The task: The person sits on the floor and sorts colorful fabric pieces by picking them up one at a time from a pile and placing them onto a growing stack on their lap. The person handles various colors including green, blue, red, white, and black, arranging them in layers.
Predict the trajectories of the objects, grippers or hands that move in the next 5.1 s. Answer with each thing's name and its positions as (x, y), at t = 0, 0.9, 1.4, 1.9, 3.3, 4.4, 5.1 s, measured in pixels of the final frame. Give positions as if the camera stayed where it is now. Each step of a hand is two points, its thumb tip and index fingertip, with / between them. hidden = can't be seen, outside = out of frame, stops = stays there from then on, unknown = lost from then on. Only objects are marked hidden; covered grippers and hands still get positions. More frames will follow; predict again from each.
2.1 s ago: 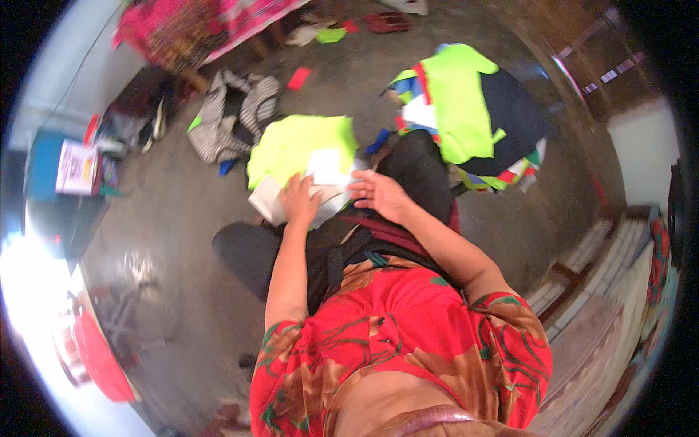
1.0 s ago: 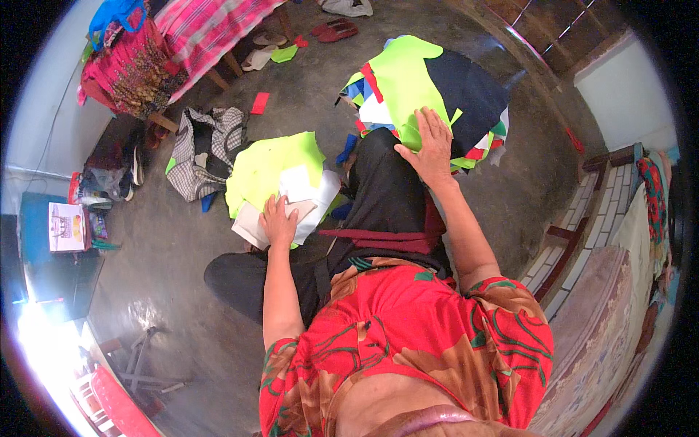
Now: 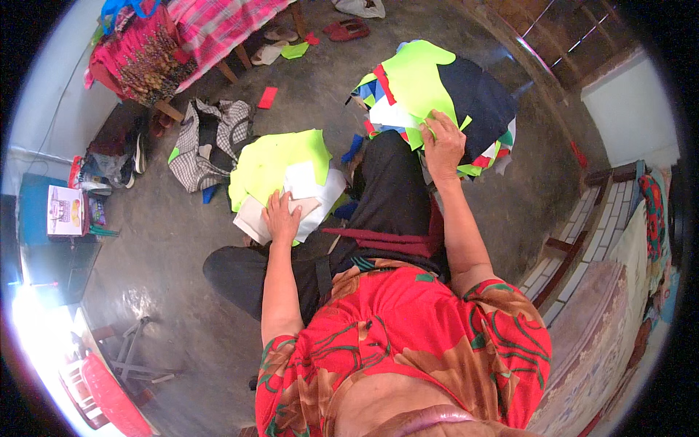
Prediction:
small neon green fabric piece: (428, 122) (464, 117) (432, 145) (358, 181) (286, 192) (310, 202) (310, 196)
left hand: (299, 210)/(287, 194) (300, 210)/(288, 195) (300, 209)/(289, 194) (304, 199)/(293, 188) (273, 195)/(271, 182) (302, 203)/(299, 194) (303, 204)/(289, 196)
right hand: (424, 127)/(430, 117) (492, 119)/(484, 112) (459, 140)/(459, 133) (372, 187)/(372, 179) (366, 168)/(355, 174) (357, 177)/(351, 177) (356, 178)/(350, 178)

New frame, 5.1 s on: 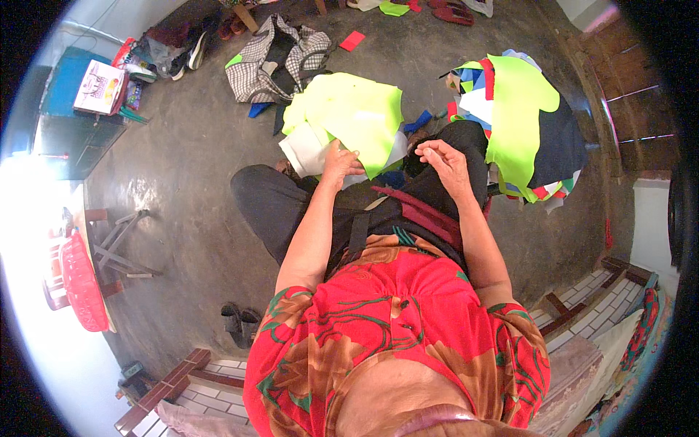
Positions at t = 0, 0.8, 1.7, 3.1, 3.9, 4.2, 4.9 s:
small neon green fabric piece: (368, 149) (370, 129) (367, 144) stops
large neon green fabric piece: (518, 118) (518, 118) (518, 118) (521, 107) (533, 118) (488, 131) (423, 170)
left hand: (357, 153)/(345, 139) (361, 121)/(359, 105) (362, 154)/(357, 131) (365, 165)/(364, 144) (365, 166)/(364, 145) (367, 165)/(362, 142) (387, 163)/(394, 161)
right hand: (427, 151)/(420, 148) (424, 152)/(418, 149) (423, 154)/(419, 150) (497, 130)/(503, 130) (549, 146)/(542, 144) (470, 151)/(463, 152) (398, 199)/(395, 197)

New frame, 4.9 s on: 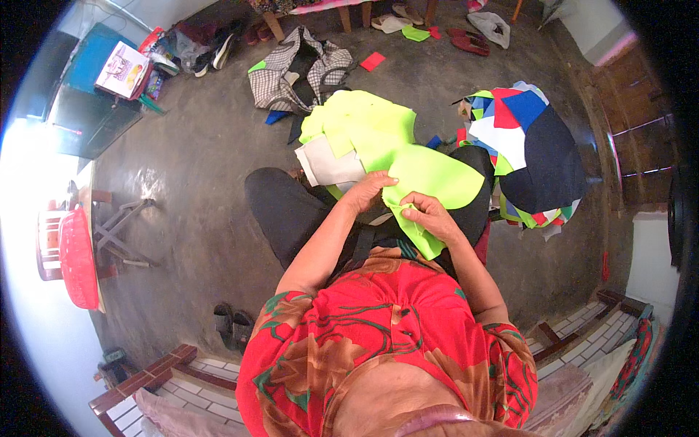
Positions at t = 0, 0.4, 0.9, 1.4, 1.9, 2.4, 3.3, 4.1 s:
large neon green fabric piece: (430, 188) (390, 164) (333, 149) (341, 135) stops
dark navy fabric piece: (549, 151) (549, 151) (549, 151) (549, 151) (549, 151) (549, 151) (559, 154) (566, 153)
left hand: (397, 179)/(403, 179) (370, 129)/(374, 122) (308, 121)/(306, 112) (326, 149)/(319, 131) (350, 178)/(349, 154) stops
right hand: (404, 213)/(401, 212) (409, 202)/(408, 189) (362, 219)/(356, 201) (374, 218)/(371, 209) (367, 220)/(364, 211) (443, 175)/(448, 163) (518, 163)/(536, 153) (553, 153)/(554, 152)

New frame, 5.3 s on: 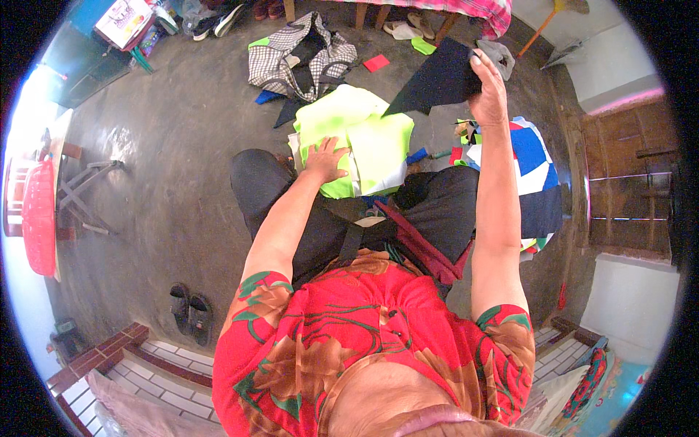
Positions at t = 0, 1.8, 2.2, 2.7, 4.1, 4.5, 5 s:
dark navy fabric piece: (437, 80) (372, 139) stops
dark navy fabric piece: (541, 213) (541, 213) (541, 213) (553, 216) (477, 73) (390, 141) (412, 145)
right hand: (473, 59)/(462, 53) (369, 178)/(369, 176) (480, 212)/(508, 197) (494, 216)/(512, 205) (511, 63)/(497, 54) (393, 157)/(396, 156) (376, 188)/(376, 183)

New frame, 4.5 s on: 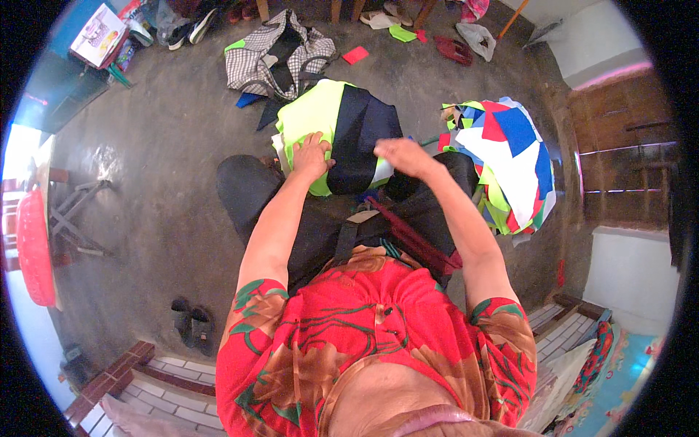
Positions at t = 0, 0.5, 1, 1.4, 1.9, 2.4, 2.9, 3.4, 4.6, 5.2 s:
blue fabric square: (517, 129) (517, 129) (517, 129) (517, 129) (518, 128) (526, 129) (390, 162) (366, 174) (337, 131) (337, 131)
left hand: (332, 164)/(329, 150) (330, 164)/(327, 149) (328, 164)/(324, 150) (324, 163)/(321, 148) (326, 164)/(322, 150) (326, 162)/(322, 148) (356, 169)/(352, 167) (357, 173)/(353, 160) (325, 159)/(323, 145) (338, 161)/(340, 151)
right hand: (380, 149)/(383, 147) (365, 182)/(364, 177) (360, 188)/(357, 183) (375, 172)/(370, 164) (504, 145)/(515, 136) (524, 142)/(525, 141) (426, 152)/(419, 148) (393, 159)/(389, 158) (386, 161)/(383, 157) (380, 165)/(375, 165)

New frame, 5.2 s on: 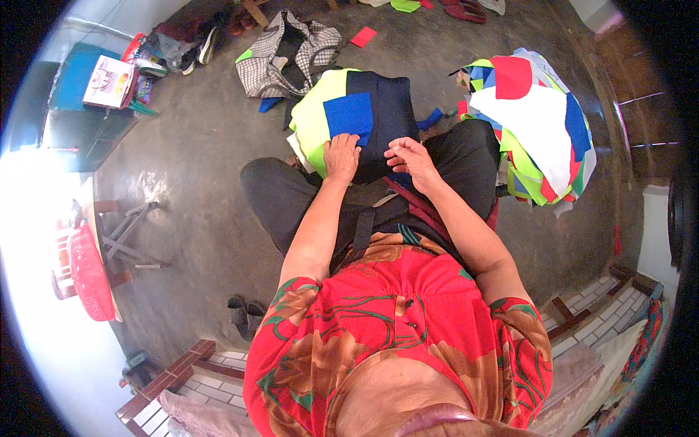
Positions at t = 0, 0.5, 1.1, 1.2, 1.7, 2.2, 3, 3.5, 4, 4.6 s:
left hand: (358, 149)/(358, 139) (365, 141)/(361, 137) (317, 138)/(306, 127) (321, 140)/(311, 128) (366, 159)/(358, 136) stops
right hand: (395, 147)/(391, 147) (396, 149)/(391, 149) (402, 144)/(396, 141) (401, 144)/(396, 141) (394, 148)/(389, 147) (387, 149)/(382, 149) (385, 150)/(382, 151) (474, 108)/(478, 94) (501, 99)/(506, 85) (534, 87)/(527, 85)

